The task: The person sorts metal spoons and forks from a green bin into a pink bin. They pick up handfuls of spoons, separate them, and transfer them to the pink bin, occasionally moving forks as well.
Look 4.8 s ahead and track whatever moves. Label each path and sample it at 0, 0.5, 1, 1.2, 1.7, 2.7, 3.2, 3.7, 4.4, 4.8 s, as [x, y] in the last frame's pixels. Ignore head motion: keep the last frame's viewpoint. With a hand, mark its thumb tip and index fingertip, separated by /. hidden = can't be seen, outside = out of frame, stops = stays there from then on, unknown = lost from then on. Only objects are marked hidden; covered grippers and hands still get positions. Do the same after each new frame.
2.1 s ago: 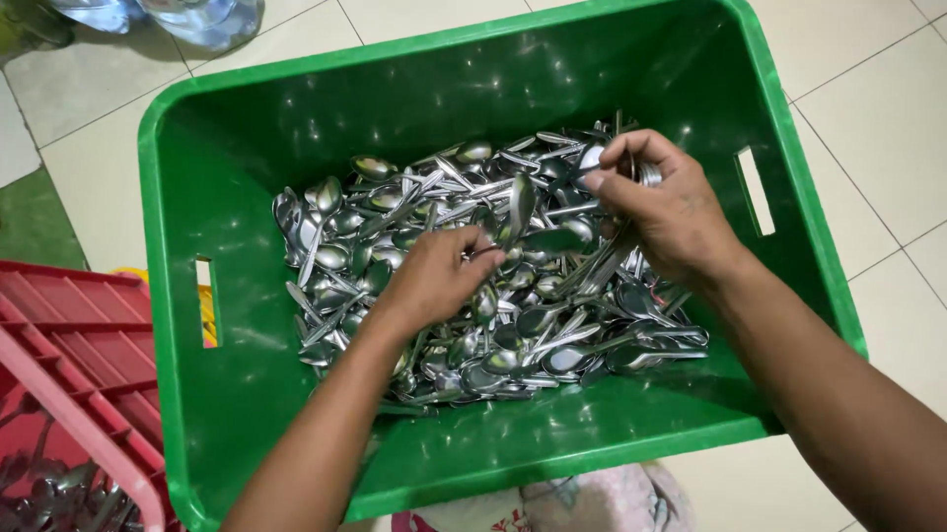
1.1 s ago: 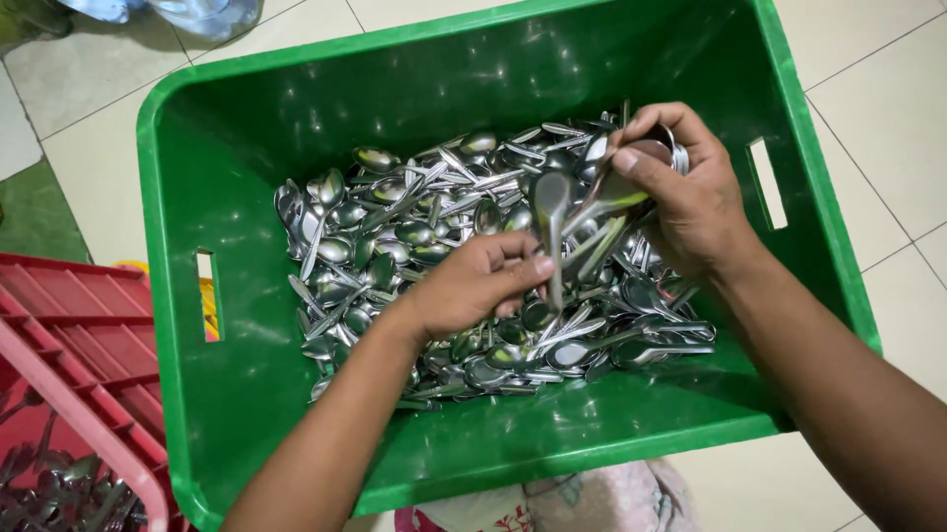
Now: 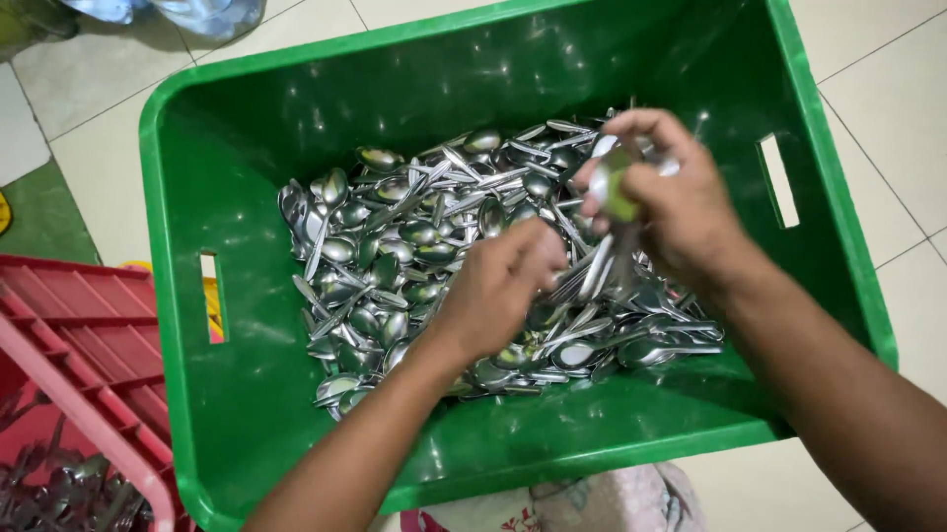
bundle of metal spoons: [618, 222] [654, 228] [634, 244] [659, 223] [647, 224] [672, 195] [644, 208] [651, 246] [781, 160] [563, 276]
left hand: [552, 246]/[558, 268] [523, 292]/[531, 287] [522, 247]/[551, 236] [572, 350]/[562, 339] [527, 276]/[531, 272] [625, 316]/[583, 324] [574, 294]/[569, 299] [535, 162]/[583, 176] [513, 267]/[515, 284] [420, 338]/[440, 348]
right hand: [624, 187]/[611, 124] [624, 180]/[617, 146] [626, 211]/[594, 157] [641, 171]/[630, 127] [611, 196]/[598, 164] [665, 147]/[655, 101] [614, 160]/[603, 134] [635, 222]/[607, 189] [815, 91]/[804, 83] [599, 218]/[586, 194]

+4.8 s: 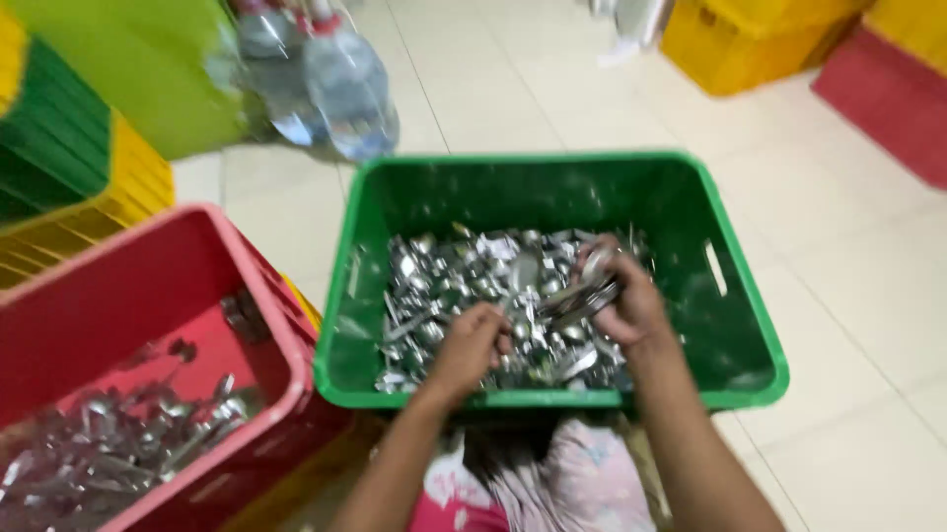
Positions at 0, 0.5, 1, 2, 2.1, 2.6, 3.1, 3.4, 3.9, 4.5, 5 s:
bundle of metal spoons: [584, 291] [521, 331] [527, 323] [541, 340] [539, 342] [532, 363] [539, 379] [550, 385] [653, 458] [501, 321] [514, 289]
left hand: [499, 315]/[508, 328] [504, 346]/[499, 373] [522, 355]/[519, 353] [548, 376]/[526, 393] [546, 373]/[527, 395] [520, 347]/[522, 404] [543, 403]/[548, 403] [530, 409]/[523, 433] [643, 476]/[633, 450] [517, 299]/[520, 327] [542, 300]/[541, 296]
right hand: [604, 258]/[598, 248] [511, 300]/[520, 276] [522, 308]/[535, 271] [541, 290]/[544, 288] [535, 294]/[536, 283] [552, 302]/[543, 312] [526, 308]/[526, 340] [545, 350]/[526, 376] [784, 405]/[743, 448] [514, 370]/[535, 336] [527, 346]/[542, 317]

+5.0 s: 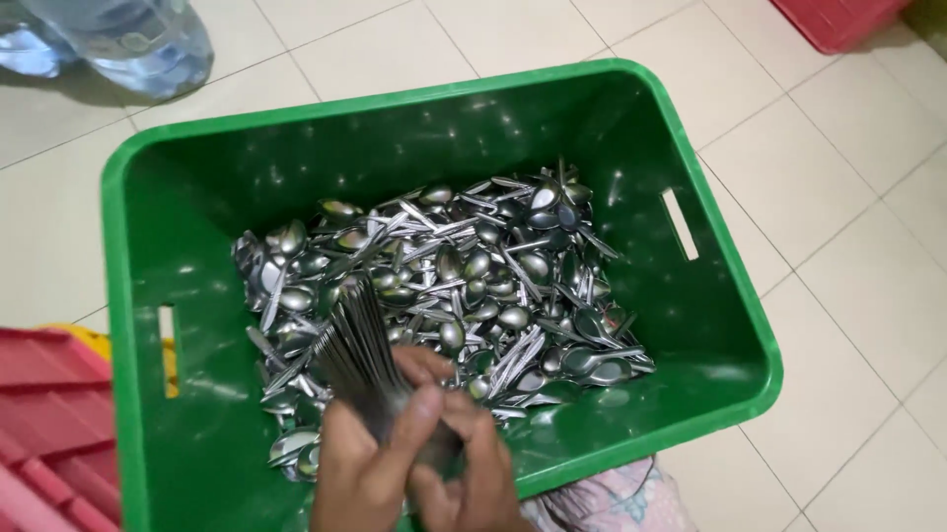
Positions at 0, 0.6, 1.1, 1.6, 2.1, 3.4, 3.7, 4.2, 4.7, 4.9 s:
bundle of metal spoons: [382, 377] [267, 427] [272, 386] [210, 402] [362, 416] [364, 432] [383, 448] [437, 463] [465, 451] [493, 475]
red rubber band: hidden hidden hidden hidden hidden hidden hidden hidden [455, 411] [485, 439]
left hand: [431, 406]/[428, 385] [339, 413]/[314, 411] [344, 383]/[328, 397] [284, 392]/[275, 406] [382, 458]/[371, 457] [378, 476]/[370, 475] [394, 493]/[374, 498] [452, 510]/[448, 478] [459, 484]/[440, 451] [466, 528]/[472, 471]
right hand: [419, 462]/[436, 410] [609, 307]/[607, 301] [602, 305]/[609, 308] [571, 258]/[581, 276] [501, 466]/[436, 440] [551, 447]/[547, 431] [507, 397]/[462, 326] [426, 438]/[473, 452] [462, 438]/[426, 406] [498, 364]/[456, 344]

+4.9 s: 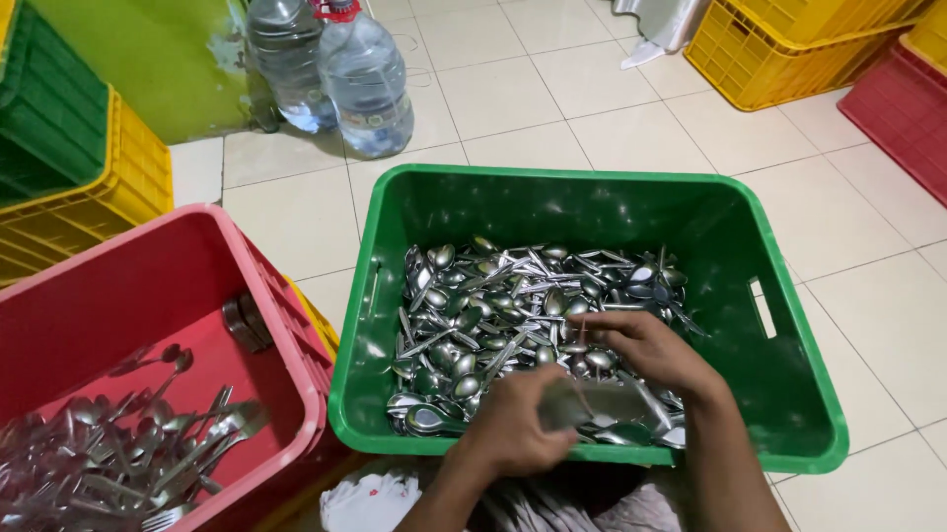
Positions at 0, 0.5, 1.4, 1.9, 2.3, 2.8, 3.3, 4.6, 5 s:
bundle of metal spoons: [589, 403] [447, 307] [469, 334] [455, 298] [522, 328] [499, 337] [488, 328] [490, 322] [487, 330]
red rubber band: [582, 392] [449, 313] [467, 330] [454, 293] [522, 327] [499, 332] [486, 323] [491, 318] [486, 325]
left hand: [564, 435]/[573, 398] [473, 345]/[477, 319] [465, 365]/[466, 349] [456, 332]/[466, 323] [509, 361]/[515, 343] [491, 372]/[494, 352] [493, 372]/[500, 359] [481, 356]/[494, 345] [486, 361]/[496, 324]
right hand: [601, 338]/[572, 320] [662, 314]/[664, 261] [567, 400]/[532, 394] [590, 389]/[582, 389] [592, 313]/[602, 263] [580, 347]/[560, 291] [562, 315]/[569, 274] [583, 422]/[569, 433] [585, 339]/[572, 284]

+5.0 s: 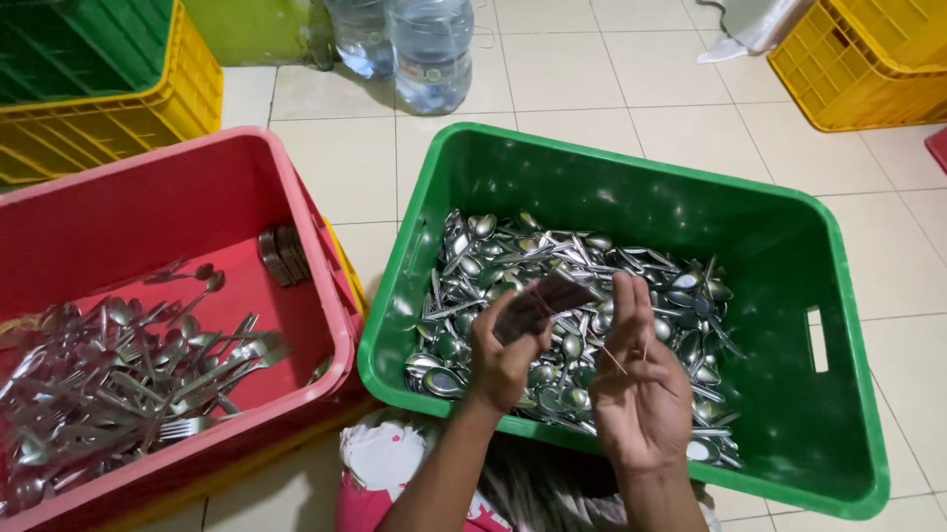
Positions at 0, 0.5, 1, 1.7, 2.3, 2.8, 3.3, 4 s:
bundle of metal spoons: [542, 306] [571, 372] [571, 375] [591, 380] [551, 340] [525, 328] [448, 332] [528, 358]
red rubber band: [542, 300] hidden hidden hidden [546, 342] [521, 330] [520, 339] [519, 351]
tan rubber band: [627, 359] [622, 368] [606, 372] [585, 377] hidden hidden hidden hidden
left hand: [536, 337]/[552, 301] [531, 393]/[538, 352] [564, 400]/[544, 362] [580, 401]/[572, 374] [560, 367]/[578, 315] [540, 351]/[542, 309] [452, 321]/[436, 305] [547, 365]/[545, 346]
right hand: [650, 332]/[640, 272] [614, 340]/[596, 317] [586, 337]/[574, 321] [582, 353]/[567, 351] [617, 390]/[588, 374] [567, 384]/[579, 366] [725, 376]/[727, 394] [538, 433]/[538, 346]

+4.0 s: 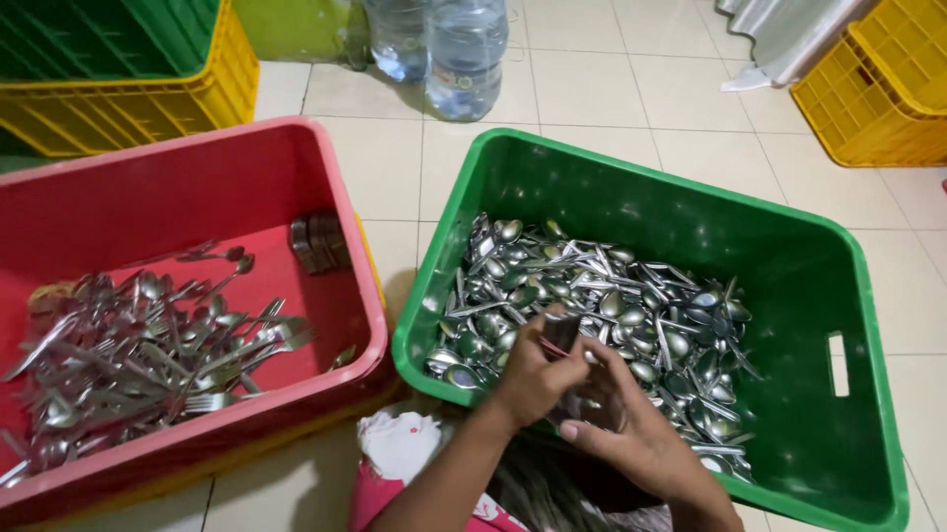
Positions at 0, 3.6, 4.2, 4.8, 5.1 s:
bundle of metal spoons: [562, 355] hidden [651, 335] [618, 351] [623, 378]
yellow rubber band: hidden hidden hidden [644, 304] [657, 343]
left hand: [580, 363]/[580, 345] [311, 204]/[326, 200] [685, 324]/[666, 333] [615, 303]/[606, 314] [632, 323]/[637, 334]

